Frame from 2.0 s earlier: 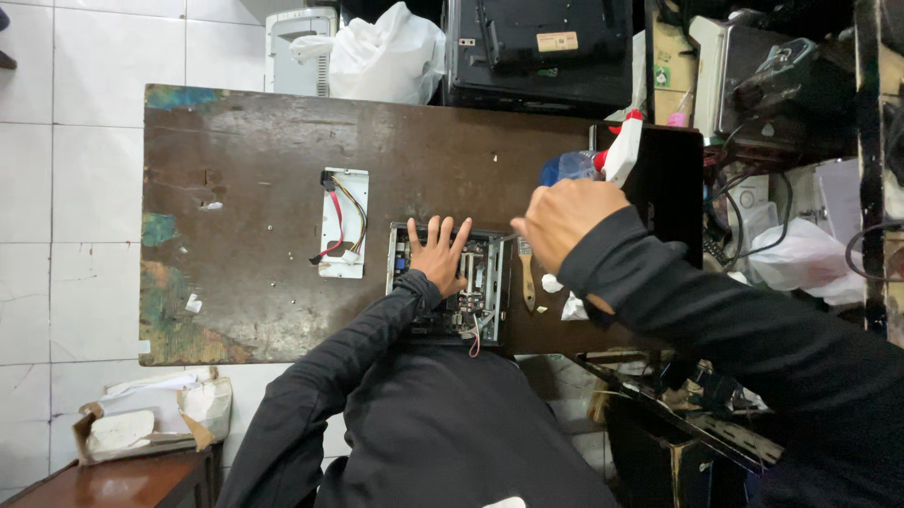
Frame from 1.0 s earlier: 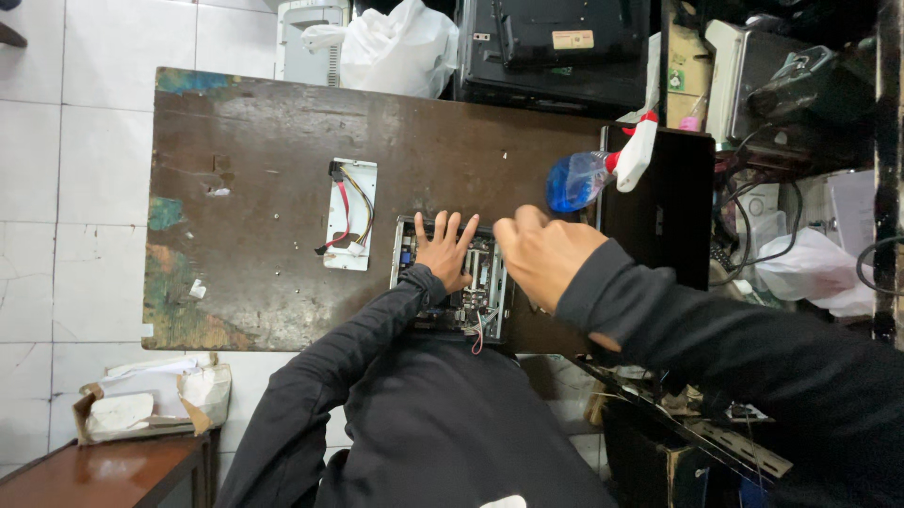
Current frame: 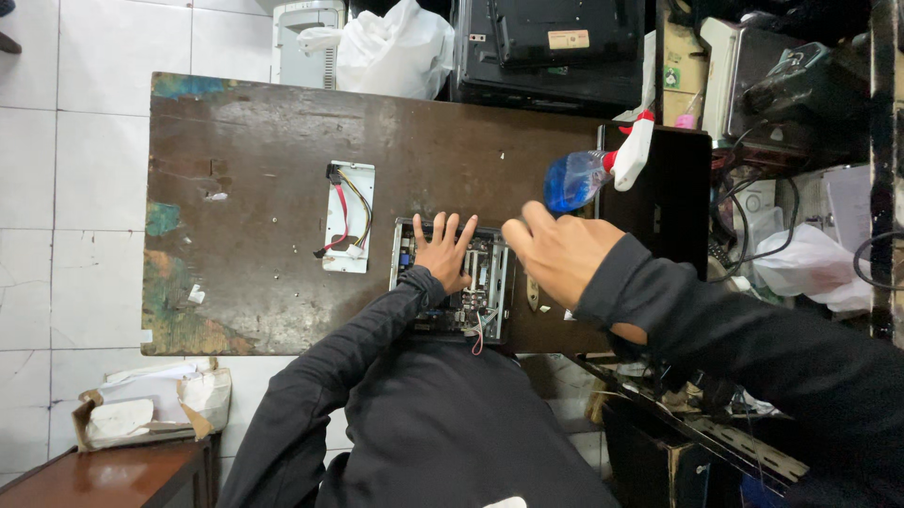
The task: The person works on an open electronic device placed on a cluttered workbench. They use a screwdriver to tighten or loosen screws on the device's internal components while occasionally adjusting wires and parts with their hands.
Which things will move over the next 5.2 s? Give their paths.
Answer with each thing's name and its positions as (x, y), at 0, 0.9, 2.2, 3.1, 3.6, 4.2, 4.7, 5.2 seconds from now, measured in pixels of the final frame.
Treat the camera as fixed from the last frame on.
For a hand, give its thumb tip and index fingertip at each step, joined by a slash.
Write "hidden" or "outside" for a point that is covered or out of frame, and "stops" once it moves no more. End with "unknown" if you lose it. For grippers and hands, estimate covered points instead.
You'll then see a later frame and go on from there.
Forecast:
long screwdriver with orange and black handle: hidden hidden hidden (601, 262) (670, 311) (646, 315) (672, 328) (684, 343)
left hand: (458, 275)/(474, 216) (458, 276)/(473, 217) (459, 277)/(473, 217) (467, 277)/(473, 217) (485, 258)/(486, 251) (487, 247)/(491, 247) (476, 255)/(491, 250) (487, 265)/(484, 249)
right hand: (526, 263)/(533, 243) (516, 240)/(518, 226) (522, 248)/(538, 230) (604, 278)/(639, 253) (698, 323)/(743, 322) (666, 332)/(708, 326) (716, 349)/(752, 346) (764, 364)/(793, 369)

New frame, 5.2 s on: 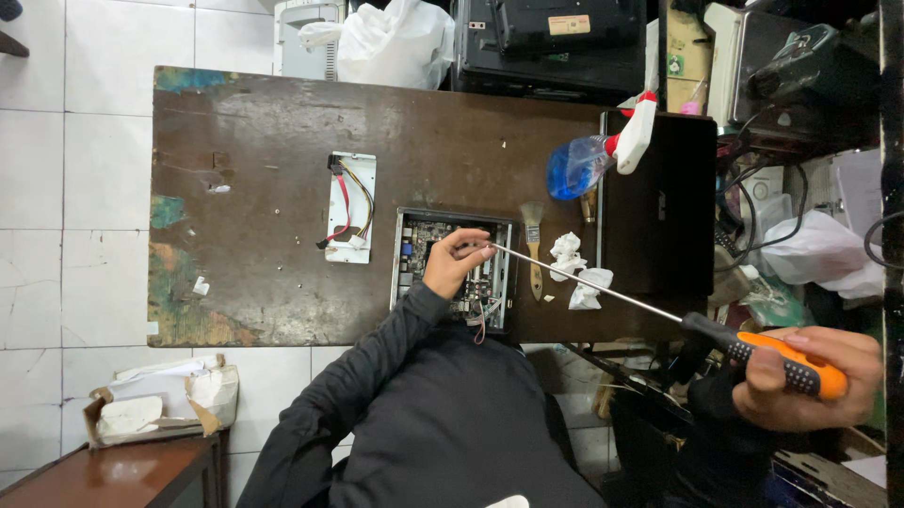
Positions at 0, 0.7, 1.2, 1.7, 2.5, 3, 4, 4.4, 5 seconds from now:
long screwdriver with orange and black handle: (692, 323) (672, 356) (673, 358) (680, 369) (693, 403) (686, 360) (715, 350) (697, 328) (666, 277)
small silver screw: (489, 243) (457, 294) (448, 291) (450, 294) (437, 287) (425, 286) (455, 250) (453, 240) (447, 222)
left hand: (491, 253)/(488, 237) (455, 301)/(458, 287) (446, 298)/(447, 284) (450, 300)/(450, 288) (435, 293)/(433, 274) (428, 293)/(422, 275) (437, 270)/(406, 224) (455, 291)/(419, 231) (466, 288)/(426, 259)
right hand: (774, 341)/(805, 346) (760, 371)/(778, 366) (763, 378)/(778, 367) (778, 389)/(792, 387) (785, 461)/(771, 426) (768, 402)/(817, 367) (797, 387)/(857, 411) (803, 362)/(834, 356) (735, 286)/(776, 283)

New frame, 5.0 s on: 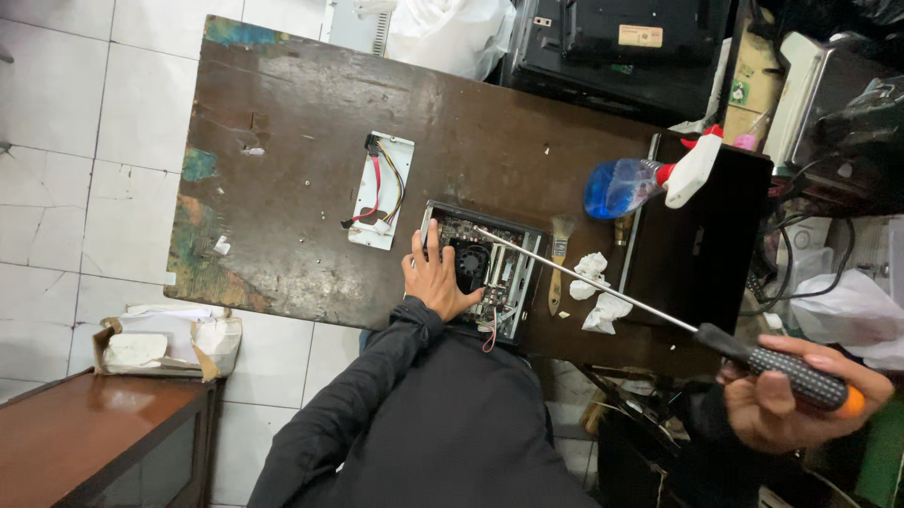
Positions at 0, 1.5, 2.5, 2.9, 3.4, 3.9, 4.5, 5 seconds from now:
long screwdriver with orange and black handle: (699, 332) (580, 248) (523, 225) (497, 218) (504, 232) (465, 237) (450, 232) (462, 224)
small silver screw: (477, 230) (447, 223) hidden hidden hidden hidden hidden hidden
left hand: (481, 292)/(446, 255) (477, 290)/(468, 244) stops
right hand: (776, 359)/(820, 363) (597, 253)/(634, 245) (532, 232)/(553, 203) (525, 223)/(577, 208) (513, 262)/(522, 206) (496, 258)/(484, 248) (514, 227)/(474, 218) (473, 247)/(483, 198)

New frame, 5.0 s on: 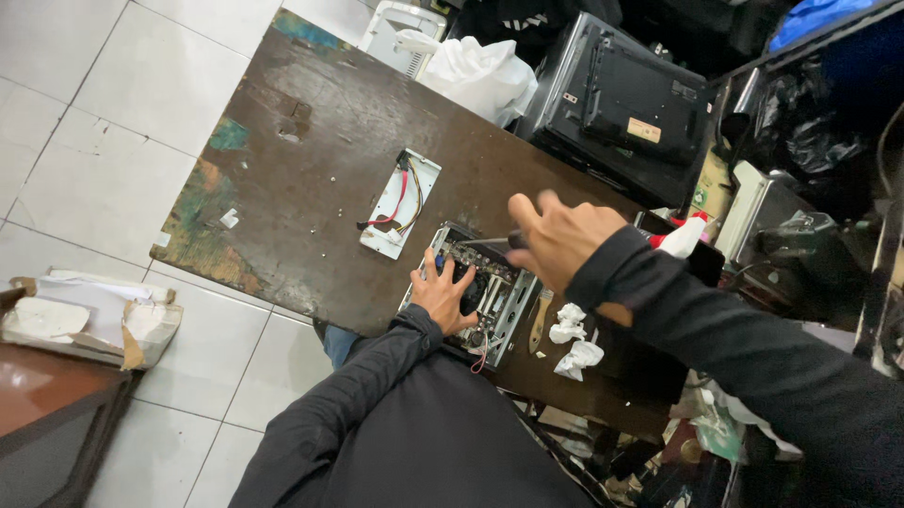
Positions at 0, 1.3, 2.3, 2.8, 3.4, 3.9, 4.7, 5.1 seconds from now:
long screwdriver with orange and black handle: (506, 241) (485, 240) (477, 245) (494, 244) (496, 241) (503, 237) (489, 240) (511, 243)
right hand: (512, 263)/(530, 222) (509, 249)/(510, 229) (518, 252)/(518, 247) (500, 253)/(526, 232) (508, 253)/(534, 220) (511, 247)/(545, 222) (508, 234)/(534, 216) (524, 265)/(548, 222)

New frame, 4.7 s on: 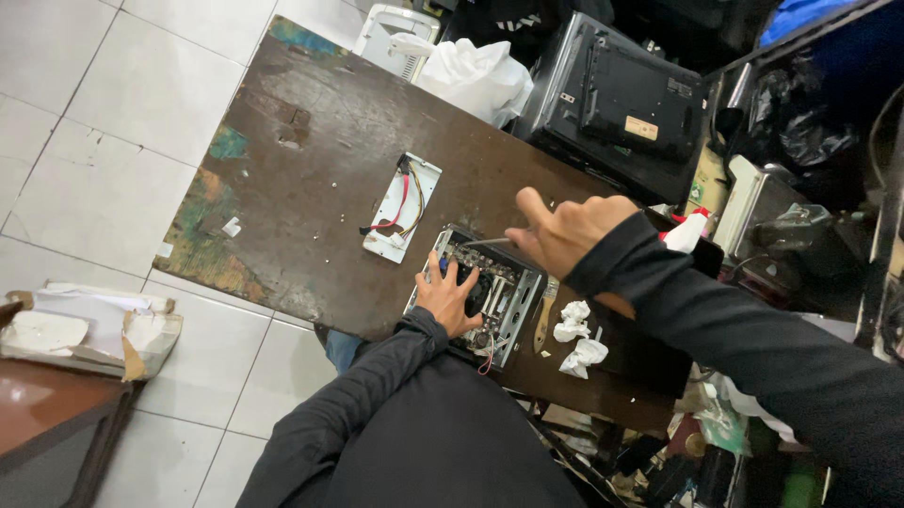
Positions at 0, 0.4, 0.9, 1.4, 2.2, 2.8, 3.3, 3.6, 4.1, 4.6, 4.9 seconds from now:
long screwdriver with orange and black handle: (497, 241) (519, 244) (514, 236) (516, 237) (489, 244) (481, 243) (489, 240) (503, 243) (504, 241) (487, 240) (503, 243)
right hand: (516, 235)/(541, 216) (533, 266)/(556, 222) (538, 238)/(538, 222) (535, 269)/(536, 219) (532, 244)/(517, 230) (511, 241)/(504, 228) (518, 238)/(509, 221) (518, 264)/(526, 238) (506, 259)/(523, 244) (509, 245)/(509, 219) (509, 268)/(533, 229)

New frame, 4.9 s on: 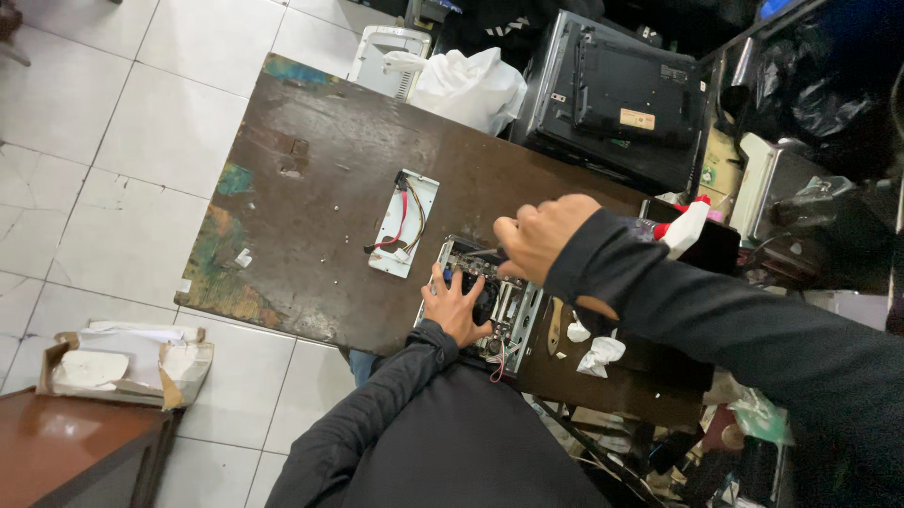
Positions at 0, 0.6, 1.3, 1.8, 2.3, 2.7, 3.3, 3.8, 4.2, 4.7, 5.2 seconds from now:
long screwdriver with orange and black handle: (494, 253) (484, 249) (487, 254) (483, 251) (483, 255) (507, 253) (664, 302) (541, 313) (503, 323) (496, 324) (489, 333)
left hand: (484, 326)/(482, 279) (484, 326)/(482, 279) (485, 325)/(482, 279) (484, 325)/(482, 280) (487, 325)/(482, 275) (447, 329)/(427, 287) (440, 322)/(427, 289) (380, 297)/(383, 293) (331, 258)/(329, 251) (338, 210)/(336, 205) (392, 227)/(391, 225)
right hand: (503, 276)/(522, 237) (497, 243)/(513, 225) (507, 268)/(511, 259) (520, 259)/(516, 250) (530, 264)/(514, 244) (543, 257)/(532, 243) (727, 345)/(727, 303) (569, 373)/(570, 358) (528, 384)/(521, 370) (517, 386)/(514, 371) (525, 392)/(526, 378)

